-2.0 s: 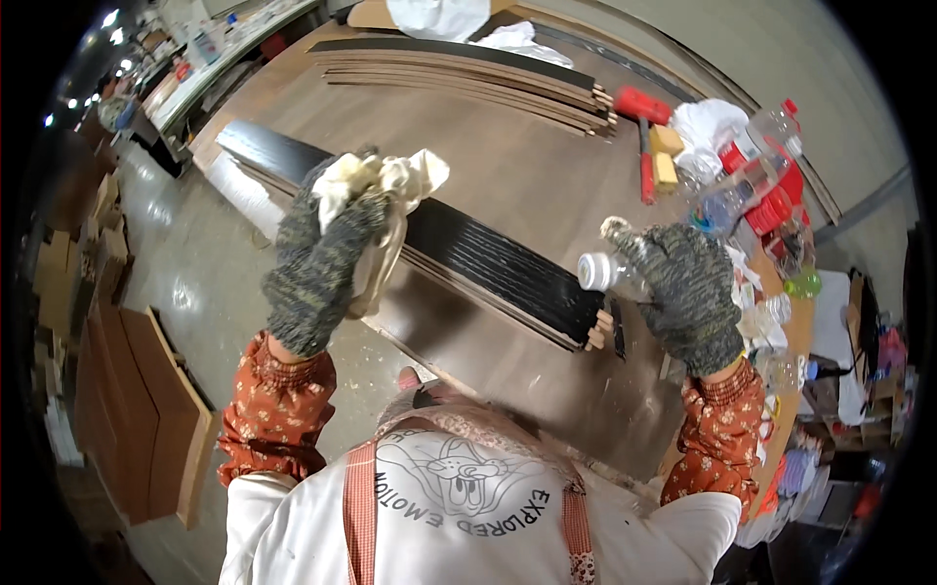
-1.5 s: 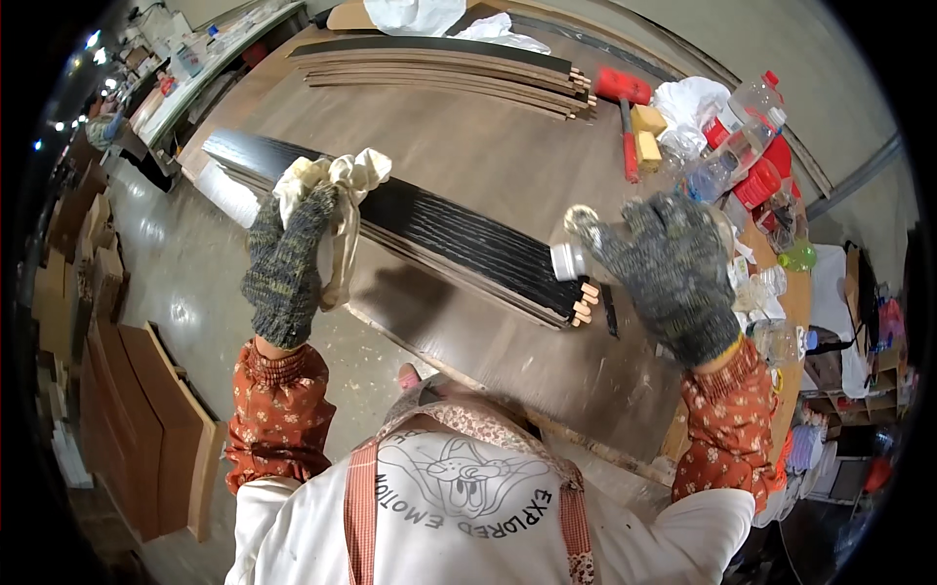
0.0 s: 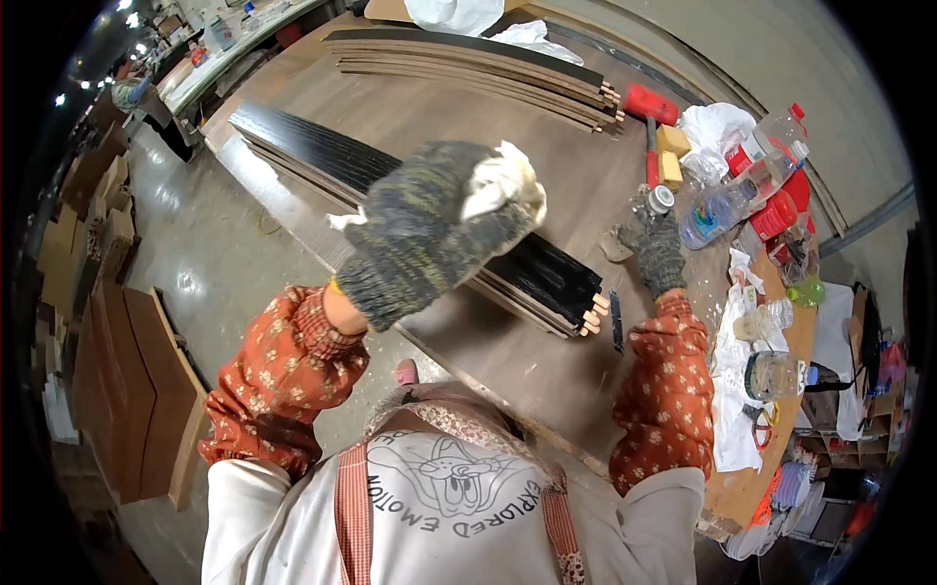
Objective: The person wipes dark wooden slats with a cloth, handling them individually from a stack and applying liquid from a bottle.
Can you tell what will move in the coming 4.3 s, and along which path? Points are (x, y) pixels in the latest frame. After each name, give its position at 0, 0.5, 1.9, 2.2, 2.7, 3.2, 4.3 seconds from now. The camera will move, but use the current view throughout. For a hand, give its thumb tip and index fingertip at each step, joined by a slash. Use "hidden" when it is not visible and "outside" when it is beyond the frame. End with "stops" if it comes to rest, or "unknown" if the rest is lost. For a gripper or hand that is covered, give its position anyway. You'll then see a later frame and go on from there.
white wiping cloth: (495, 186) (433, 239) (501, 238) (576, 299) (651, 379) (654, 340) (673, 280)
small clear bottle with white cap: (638, 224) (634, 227) (634, 227) (634, 227) (634, 227) (647, 238) (451, 36)
left hand: (520, 217)/(513, 170) (410, 181)/(433, 129) (392, 222)/(419, 156) (390, 223)/(417, 156) (527, 181)/(558, 144) (619, 264)/(648, 236) (450, 90)/(467, 57)
right hand: (617, 230)/(648, 192) (457, 237)/(500, 184) (492, 238)/(525, 223) (577, 313)/(630, 289) (666, 372)/(658, 343) (677, 325)/(674, 330) (684, 291)/(714, 273)

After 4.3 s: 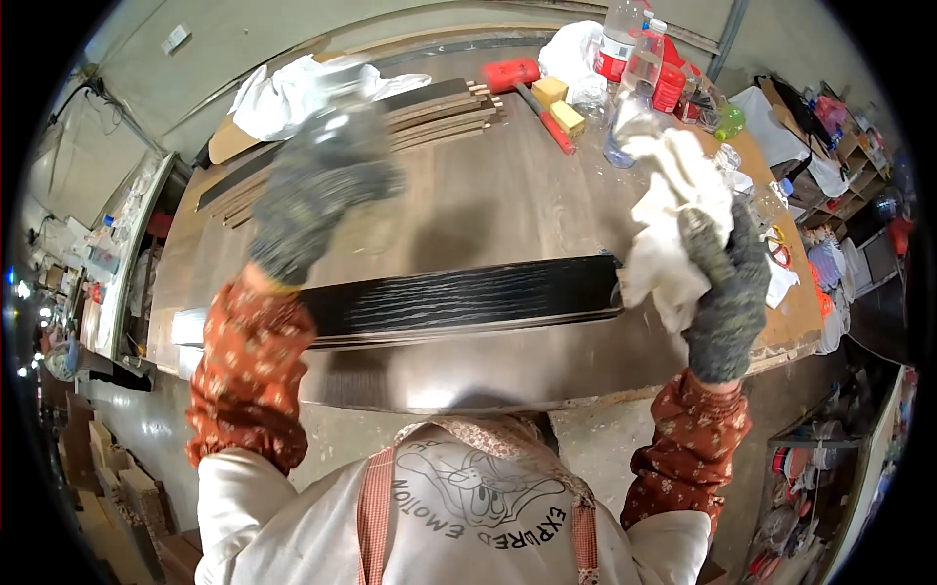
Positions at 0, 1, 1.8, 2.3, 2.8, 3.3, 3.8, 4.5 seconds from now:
white wiping cloth: (671, 219) (490, 278) (477, 282) (555, 274) (656, 303) (596, 357) (582, 244) (494, 265)
small clear bottle with white cap: (346, 132) (248, 249) (249, 249) (251, 248) (323, 237) (456, 343) (370, 210) (250, 244)
left hand: (373, 184)/(365, 142) (294, 258)/(273, 226) (288, 254)/(263, 216) (287, 253)/(261, 214) (362, 244)/(337, 171) (523, 306)/(538, 279) (432, 238)/(396, 149) (297, 244)/(265, 217)
right hand: (687, 224)/(694, 190) (493, 281)/(521, 248) (478, 283)/(517, 251) (558, 256)/(586, 239) (666, 313)/(650, 283) (559, 337)/(576, 323) (594, 265)/(619, 239) (505, 275)/(534, 240)

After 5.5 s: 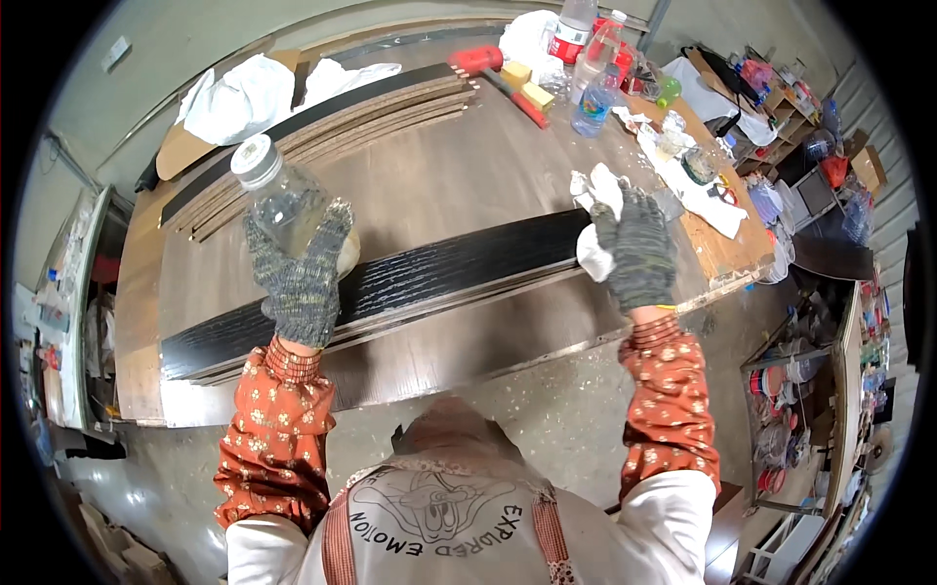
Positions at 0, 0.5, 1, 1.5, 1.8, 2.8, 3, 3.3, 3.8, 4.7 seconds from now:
white wiping cloth: (597, 212) (494, 241) (491, 256) (665, 216) (601, 223) (408, 252) (378, 260) (283, 313) (386, 263) (203, 349)
small clear bottle with white cap: (293, 208) (296, 202) (293, 205) (434, 157) (510, 164) (143, 313) (171, 317) (170, 321) (153, 328) (153, 328)
left hand: (334, 217)/(284, 195) (342, 208)/(284, 187) (336, 209)/(282, 188) (414, 190)/(397, 115) (486, 175)/(514, 114) (154, 315)/(143, 296) (181, 318)/(169, 302) (183, 340)/(166, 324) (214, 380)/(191, 333) (217, 381)/(182, 313)
right hand: (555, 231)/(565, 196) (517, 257)/(536, 210) (510, 262)/(538, 221) (678, 231)/(667, 214) (589, 223)/(586, 183) (414, 264)/(445, 226) (383, 264)/(395, 231) (296, 322)/(291, 275) (394, 265)/(414, 224) (232, 381)/(210, 335)

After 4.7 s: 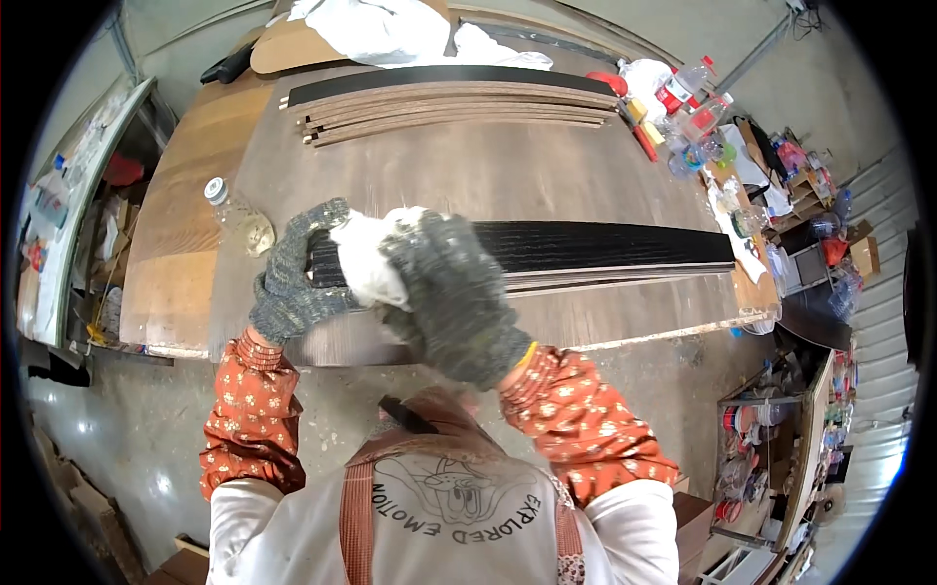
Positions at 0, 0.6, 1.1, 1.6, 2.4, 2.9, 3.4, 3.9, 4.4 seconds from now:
white wiping cloth: (372, 256) (397, 249) (353, 265) (365, 258) (486, 255) (566, 239) (577, 244) (696, 250) (414, 195)
small clear bottle with white cap: (240, 218) (240, 218) (240, 218) (240, 218) (240, 218) (240, 218) (240, 218) (240, 218) (290, 169)
left hand: (366, 302)/(336, 207) (368, 297)/(342, 207) (383, 289)/(363, 200) (365, 279)/(323, 207) (375, 296)/(331, 201) (362, 308)/(294, 217) (354, 298)/(292, 208) (245, 248)/(186, 232) (289, 189)/(290, 123)
right hand: (396, 304)/(404, 240) (419, 284)/(432, 229) (374, 307)/(372, 246) (400, 295)/(382, 232) (499, 289)/(510, 225) (578, 250)/(599, 210) (592, 255)/(613, 217) (704, 282)/(705, 260) (429, 208)/(448, 154)

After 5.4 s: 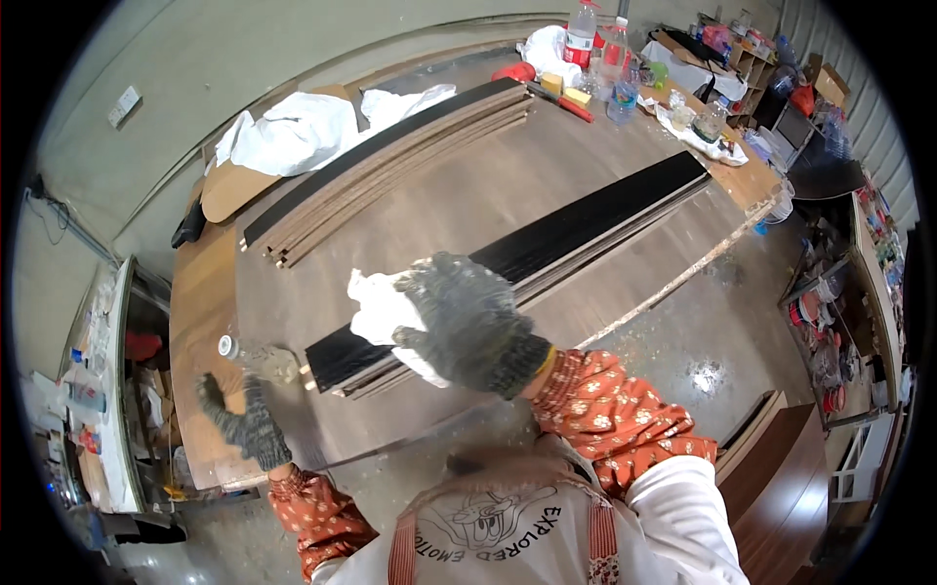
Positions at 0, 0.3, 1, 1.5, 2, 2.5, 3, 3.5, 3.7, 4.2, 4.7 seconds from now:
white wiping cloth: (387, 310) (523, 243) (599, 221) (656, 183) (751, 227) (684, 144) (657, 7) (430, 211) (478, 422) (496, 188) (565, 221)
dark wooden slat: (530, 246) (530, 246) (530, 246) (530, 246) (548, 238) (531, 203) (537, 184) (432, 102) (330, 121) (248, 178) (256, 130)
left hand: (246, 377)/(207, 376) (374, 320)/(351, 299) (348, 323)/(336, 307) (344, 331)/(332, 312) (562, 273)/(550, 209) (537, 252)/(531, 180) (571, 150)/(524, 121) (282, 11)/(334, 26) (159, 48)/(246, 37) (122, 108)/(224, 69) outside/(260, 10)
right hand: (403, 327)/(409, 279) (546, 254)/(552, 215) (608, 235)/(596, 197) (670, 180)/(671, 156) (753, 229)/(759, 214) (687, 164)/(694, 140) (685, 45)/(685, 31) (520, 247)/(471, 198) (510, 452)/(461, 432) (545, 196)/(526, 148) (603, 233)/(589, 193)

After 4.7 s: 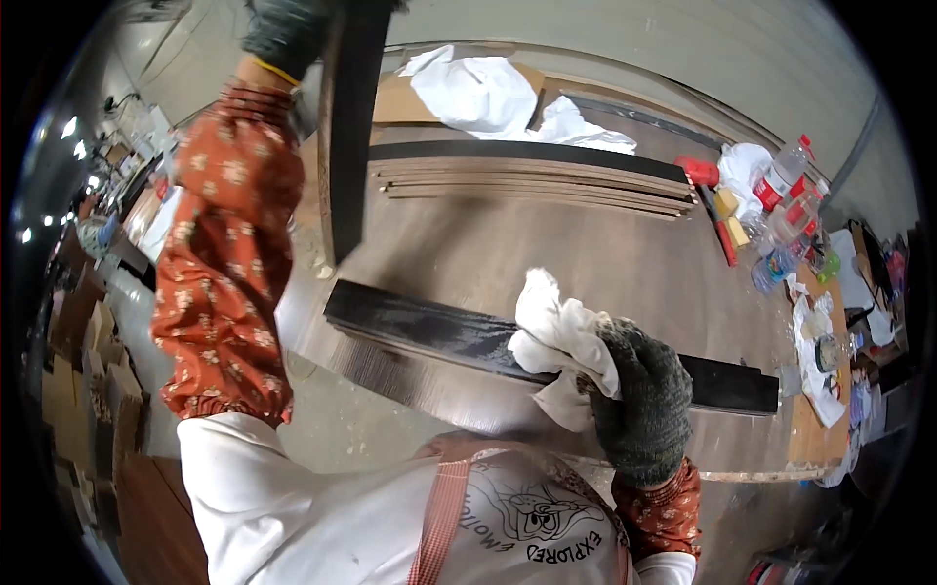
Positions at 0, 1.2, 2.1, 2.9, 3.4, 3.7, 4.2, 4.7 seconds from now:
white wiping cloth: (559, 339) (592, 352) (632, 354) (732, 362) (729, 362) (675, 312) (326, 289) (575, 329)
dark wooden slat: (356, 80) (529, 145) (522, 135) stops
left hand: outside (504, 171)/(532, 124) (475, 371)/(499, 307) (479, 360)/(501, 298) (735, 437)/(745, 329) (682, 362)/(685, 313) (330, 281)/(329, 264) (565, 339)/(563, 315)
right hand: (590, 379)/(603, 332) (600, 391)/(633, 362) (640, 364)/(655, 326) (724, 374)/(739, 356) (716, 404)/(748, 350) (696, 363)/(714, 321) (703, 337)/(704, 317) (713, 345)/(715, 325)

